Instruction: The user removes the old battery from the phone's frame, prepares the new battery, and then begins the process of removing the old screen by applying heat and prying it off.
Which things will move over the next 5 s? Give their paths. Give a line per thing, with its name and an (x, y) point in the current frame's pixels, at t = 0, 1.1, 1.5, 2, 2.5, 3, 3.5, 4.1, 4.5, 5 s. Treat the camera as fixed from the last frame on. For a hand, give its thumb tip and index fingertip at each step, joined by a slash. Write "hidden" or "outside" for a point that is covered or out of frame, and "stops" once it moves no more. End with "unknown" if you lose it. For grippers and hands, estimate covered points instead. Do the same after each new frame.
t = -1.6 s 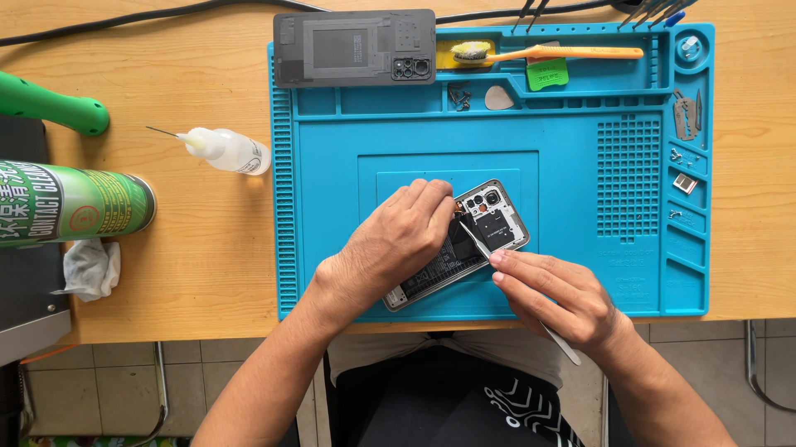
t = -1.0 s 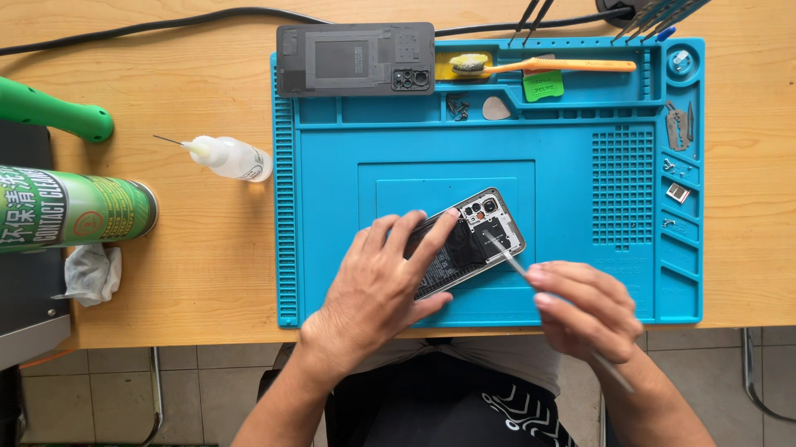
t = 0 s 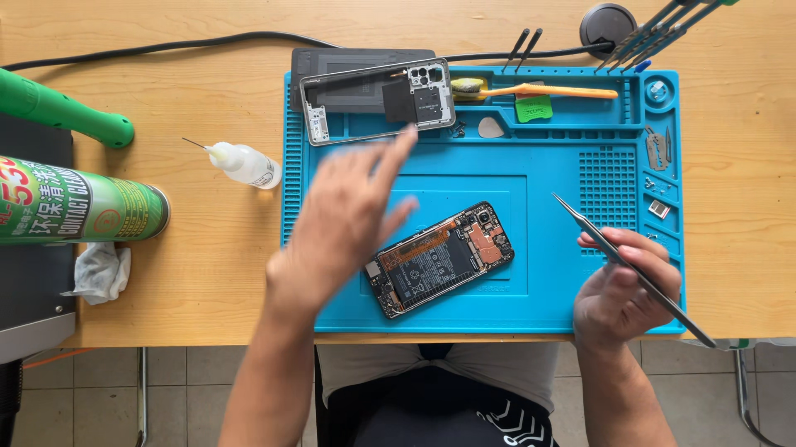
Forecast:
opened phone body with battery: (438, 260) (448, 225) (463, 206) (495, 172) (480, 200) (477, 193) (479, 198) stops
flat metal pry tool: (633, 269) (726, 199) stops
left hand: (416, 213)/(413, 139) (426, 244)/(428, 224) (443, 229)/(441, 211) (475, 180)/(467, 187) (451, 175)/(443, 111) (471, 219)/(465, 152) (473, 223)/(469, 159) stops
right hand: (632, 282)/(630, 261) (712, 199)/(712, 189) (645, 182)/(610, 173) (512, 151)/(491, 182) (492, 195)/(479, 219) (516, 189)/(516, 168) (511, 192)/(501, 179) (507, 185)/(498, 174) (509, 190)/(519, 179) (507, 186)/(525, 130)

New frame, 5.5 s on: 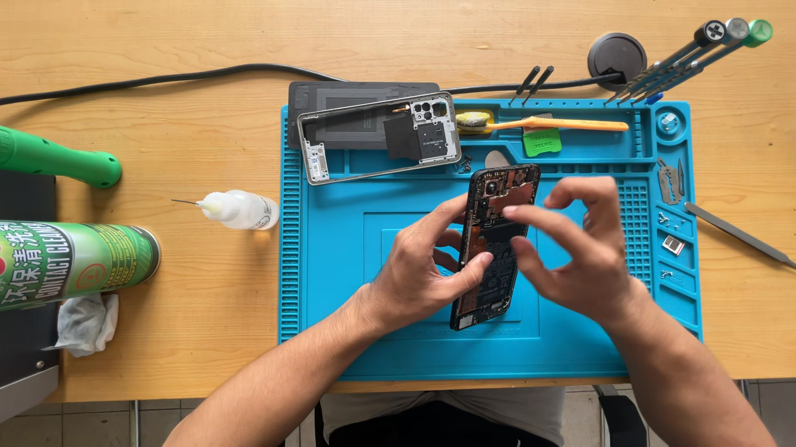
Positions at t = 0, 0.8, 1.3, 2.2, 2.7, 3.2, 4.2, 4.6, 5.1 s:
opened phone body with battery: (494, 246) (491, 248) (483, 229) (473, 239) (492, 240) (513, 260) (499, 276) (456, 270) (457, 281)
left hand: (490, 266)/(485, 200) (488, 267)/(484, 202) (471, 236)/(440, 153) (465, 228)/(444, 163) (468, 223)/(476, 212) (477, 240)/(479, 243) (454, 310)/(508, 238) (432, 315)/(440, 247) (430, 329)/(439, 254)
right hand: (517, 239)/(517, 215) (494, 244)/(503, 222) (504, 258)/(508, 171) (495, 267)/(497, 180) (514, 249)/(511, 177) (527, 249)/(503, 191) (495, 263)/(474, 248) (535, 186)/(520, 176) (576, 168)/(562, 162)

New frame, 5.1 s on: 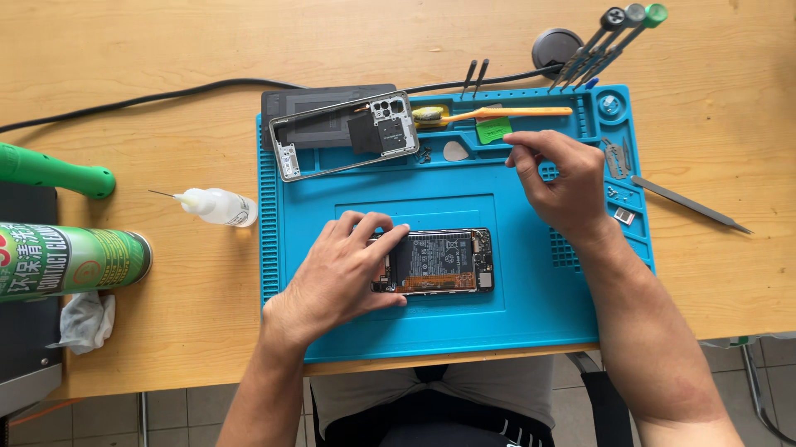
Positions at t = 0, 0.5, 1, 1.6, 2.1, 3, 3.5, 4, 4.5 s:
opened phone body with battery: (423, 261) (427, 268) (428, 268) (426, 269) (423, 268) (424, 277) stops
flat metal pry tool: (692, 205) (692, 205) (692, 205) (692, 204) (703, 226) (594, 245) (585, 229) (570, 220) (576, 220)
left hand: (402, 308)/(404, 237) (406, 313)/(398, 229) (406, 314)/(392, 224) (422, 317)/(409, 233) (470, 310)/(469, 238) (468, 304)/(473, 276) (469, 305)/(490, 270) (469, 304)/(490, 270) (471, 305)/(491, 262)
right hand: (516, 148)/(504, 144) (537, 164)/(523, 155) (517, 180)/(507, 169) (713, 229)/(727, 216) (629, 228)/(646, 214) (527, 260)/(540, 249) (528, 253)/(538, 242) (526, 249)/(533, 235) (530, 247)/(538, 232)

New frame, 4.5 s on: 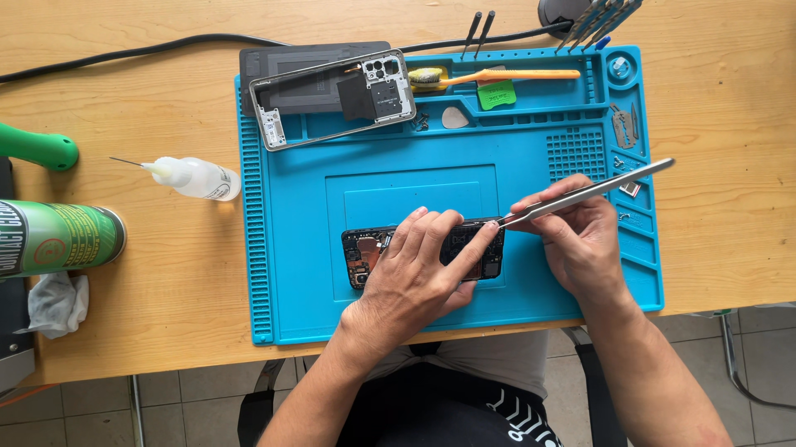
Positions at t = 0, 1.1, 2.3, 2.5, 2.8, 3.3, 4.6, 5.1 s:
opened phone body with battery: (423, 253) (423, 253) (424, 251) (422, 243) (452, 231) (473, 208) (472, 205) (470, 202)
flat metal pry tool: (586, 192) (591, 199) (644, 161) (542, 160) (512, 167) stops
left hand: (471, 283)/(494, 237) (469, 285)/(491, 232) (475, 282)/(492, 232) (480, 271)/(472, 215) (504, 262)/(452, 194) (439, 163)/(444, 126) (430, 160)/(423, 161) (424, 167)/(435, 153)
right hand: (535, 221)/(544, 206) (532, 230)/(541, 217) (575, 211)/(572, 189) (563, 223)/(542, 200) (540, 221)/(528, 178) (540, 153)/(426, 180) (520, 153)/(421, 176) (530, 154)/(425, 175)

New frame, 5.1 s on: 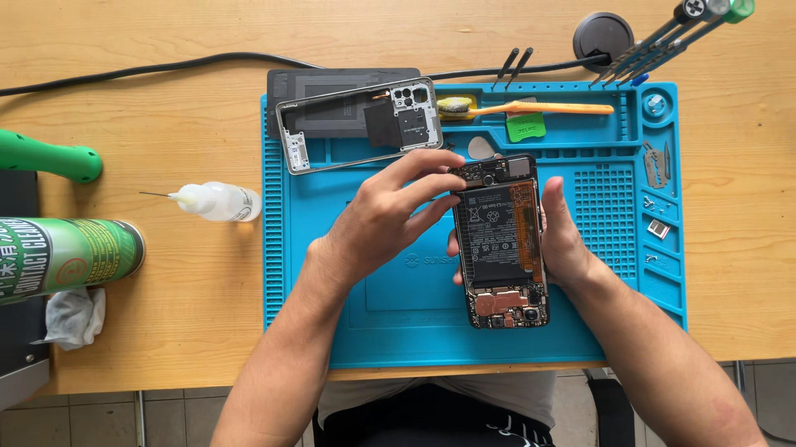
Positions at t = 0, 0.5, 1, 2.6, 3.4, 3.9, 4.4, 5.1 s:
opened phone body with battery: (499, 242) (498, 253) (497, 256) (497, 241) (433, 253) (435, 260) (428, 254) (424, 253)
black precision screwdriver: (650, 41) (650, 41) (650, 41) (650, 41) (650, 41) (660, 35) (627, 118) (566, 269)
left hand: (452, 202)/(465, 192) (458, 209)/(470, 206) (457, 209)/(457, 212) (480, 223)/(479, 198) (432, 297)/(490, 250) (429, 305)/(485, 254) (433, 305)/(479, 247) (434, 306)/(478, 245)
right hand: (565, 200)/(452, 209) (544, 213)/(443, 233) (528, 217)/(442, 250) (540, 197)/(480, 183) (583, 164)/(584, 131) (665, 50)/outside unknown

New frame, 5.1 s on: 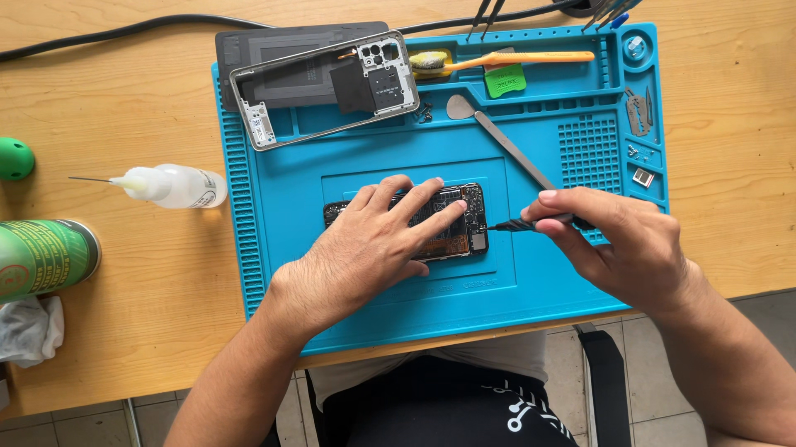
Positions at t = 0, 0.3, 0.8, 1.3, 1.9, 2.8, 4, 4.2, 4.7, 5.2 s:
black precision screwdriver: (566, 222) (565, 223) (557, 231) (537, 220) (539, 213) (547, 212) (697, 209) (753, 229) (707, 251) (709, 260)
right hand: (541, 237)/(546, 208) (541, 237)/(548, 208) (533, 246)/(530, 236) (510, 251)/(494, 210) (516, 245)/(497, 205) (527, 237)/(505, 207) (739, 205)/(724, 196) outside/(771, 231) (709, 266)/(698, 231) (680, 265)/(656, 221)

